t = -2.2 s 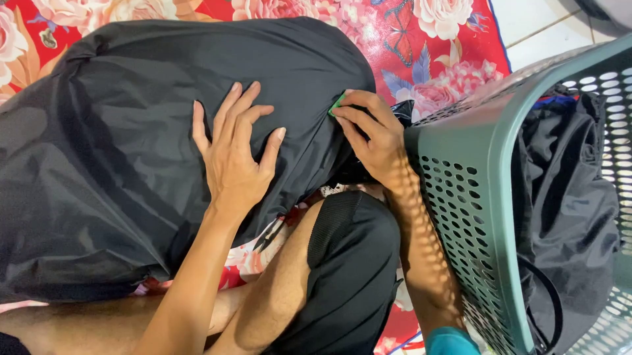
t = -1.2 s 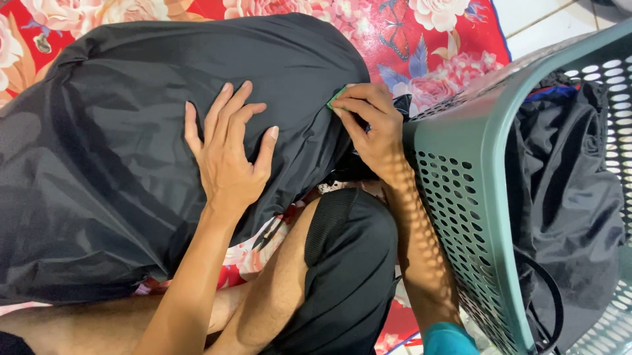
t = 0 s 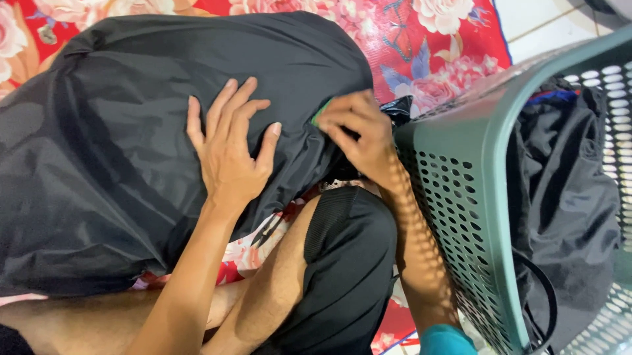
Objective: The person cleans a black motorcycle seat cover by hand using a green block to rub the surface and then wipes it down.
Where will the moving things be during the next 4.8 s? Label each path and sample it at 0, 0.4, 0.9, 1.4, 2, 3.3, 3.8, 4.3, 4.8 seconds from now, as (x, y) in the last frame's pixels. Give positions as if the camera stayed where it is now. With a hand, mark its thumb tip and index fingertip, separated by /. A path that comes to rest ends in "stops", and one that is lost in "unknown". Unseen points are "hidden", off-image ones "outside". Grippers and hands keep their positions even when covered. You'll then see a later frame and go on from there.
small green block: (321, 113) (332, 101) (335, 102) (338, 103) (409, 134) (358, 79) (361, 82) (364, 81) (373, 84)
left hand: (277, 120)/(267, 105) (277, 121)/(266, 106) (276, 121)/(265, 106) (279, 123)/(271, 104) (385, 185)/(384, 183) (328, 116)/(317, 72) (329, 121)/(321, 75) stops
right hand: (322, 124)/(319, 123) (334, 108)/(328, 109) (325, 114)/(324, 118) (344, 99)/(341, 100) (406, 138)/(414, 122) (358, 89)/(350, 85) (364, 95)/(355, 90) (367, 90)/(361, 86) (373, 91)/(368, 85)

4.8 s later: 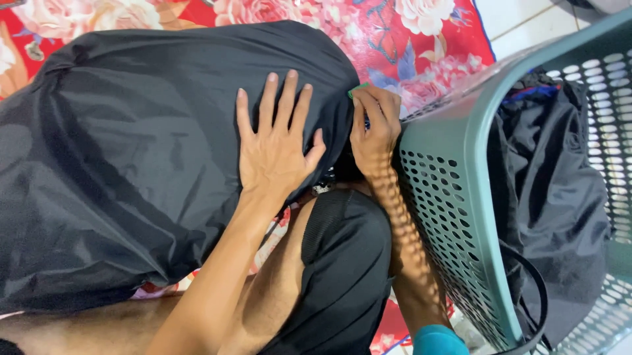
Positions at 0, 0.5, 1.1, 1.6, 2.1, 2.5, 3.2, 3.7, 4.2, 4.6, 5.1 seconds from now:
small green block: (357, 90) (352, 82) (370, 90) (380, 152) (345, 95) (344, 97) (335, 87) (338, 95) (340, 112) (347, 79) (386, 86)
left hand: (317, 129)/(308, 84) (319, 128)/(309, 85) (318, 129)/(310, 83) (366, 179)/(365, 185) (324, 98)/(311, 56) (315, 89)/(310, 59) (315, 91)/(310, 59) (316, 91)/(310, 59) (317, 91)/(313, 58) (316, 88)/(314, 56) (357, 167)/(349, 161)
right hand: (359, 97)/(354, 91) (356, 87)/(348, 86) (378, 88)/(375, 84) (394, 146)/(383, 142) (358, 94)/(351, 79) (348, 104)/(342, 87) (334, 99)/(328, 90) (337, 107)/(332, 101) (336, 123)/(333, 116) (353, 83)/(345, 80) (401, 91)/(396, 82)

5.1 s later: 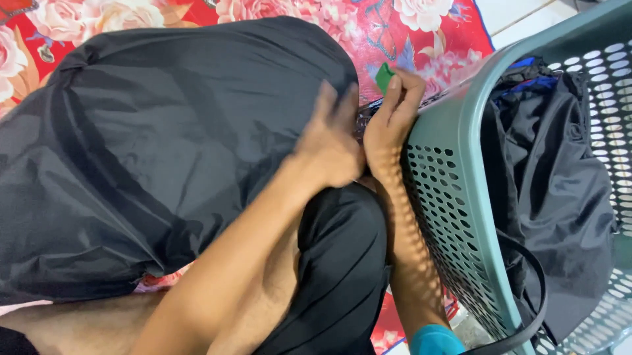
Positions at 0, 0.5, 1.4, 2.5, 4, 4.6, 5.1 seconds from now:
small green block: (384, 78) (383, 82) (320, 46) (356, 57) (354, 156) (336, 118) (334, 119)
left hand: (357, 161)/(349, 154) (352, 100)/(349, 55) (189, 86)/(190, 58) (378, 181)/(341, 200) (317, 163)/(304, 146) (304, 139)/(304, 101) (305, 140)/(304, 102)
right hand: (398, 82)/(393, 74) (395, 89)/(391, 76) (328, 55)/(321, 52) (369, 56)/(366, 49) (365, 155)/(359, 151) (338, 120)/(338, 121) (335, 121)/(335, 121)

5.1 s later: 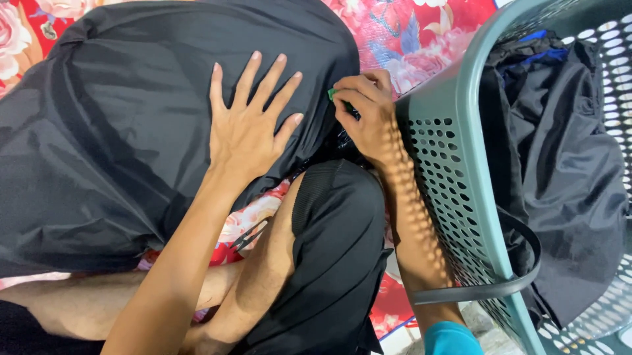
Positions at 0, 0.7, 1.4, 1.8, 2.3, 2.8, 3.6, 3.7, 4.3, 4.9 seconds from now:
small green block: (332, 94) (335, 93) hidden hidden (286, 313) (271, 299) (251, 281) (263, 260) (290, 118) (279, 134)
left hand: (301, 113)/(300, 73) (303, 117)/(304, 77) (339, 139)/(340, 135) (293, 199)/(293, 195) (214, 344)/(228, 302) outside outside/(107, 348) (151, 330)/(144, 322) (265, 260)/(263, 256) (239, 290)/(232, 292)
right hand: (333, 96)/(334, 95) (336, 95)/(336, 95) (397, 191)/(389, 177) (399, 197)/(395, 187) (309, 308)/(297, 290) outside (260, 285)/(247, 279) (263, 280)/(253, 259) (286, 115)/(291, 112) (277, 134)/(275, 129)

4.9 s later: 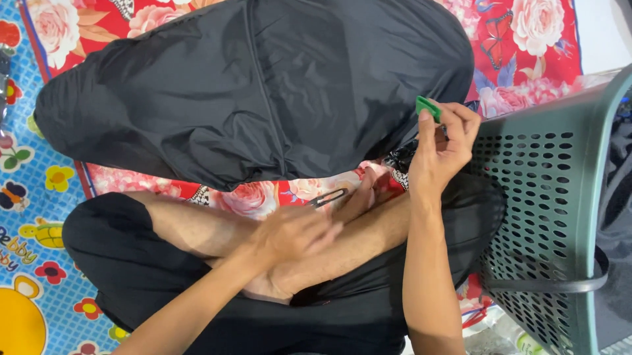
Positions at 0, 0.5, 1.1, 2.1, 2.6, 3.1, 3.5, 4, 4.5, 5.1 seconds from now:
small green block: (428, 108) (334, 125) (308, 122) (299, 96) (291, 104) (375, 61) (465, 55) (497, 55) (489, 43) (441, 19)
left hand: (337, 232)/(325, 235) (267, 143)/(251, 111) (274, 148)/(263, 113) (277, 149)/(261, 112) (276, 149)/(263, 113) (276, 143)/(261, 114) (402, 244)/(374, 237) (435, 202)/(392, 212) (330, 38)/(284, 3) (351, 10)/outside
right hand: (427, 108)/(426, 104) (342, 128)/(334, 121) (307, 129)/(305, 118) (298, 112)/(292, 105) (293, 120)/(285, 115) (382, 74)/(373, 66) (469, 61)/(470, 51) (509, 60)/(507, 52) (500, 49)/(503, 40) (447, 26)/(445, 19)

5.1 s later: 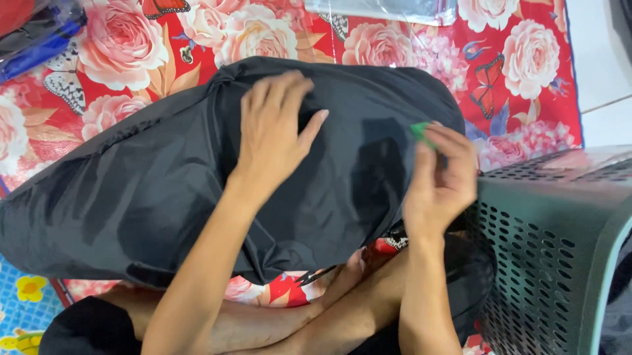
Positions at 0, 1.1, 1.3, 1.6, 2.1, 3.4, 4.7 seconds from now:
small green block: (423, 133) (356, 76) (339, 81) (321, 83) (299, 88) (327, 73) (427, 44)
left hand: (323, 112)/(310, 84) (300, 59)/(300, 64) (299, 57)/(300, 66) (298, 54)/(299, 65) (298, 52)/(300, 61) (299, 50)/(299, 62) (337, 84)/(339, 64)
right hand: (429, 141)/(427, 134) (368, 80)/(355, 75) (349, 88)/(337, 88) (329, 93)/(316, 91) (305, 99)/(295, 93) (339, 80)/(321, 77) (433, 43)/(430, 37)

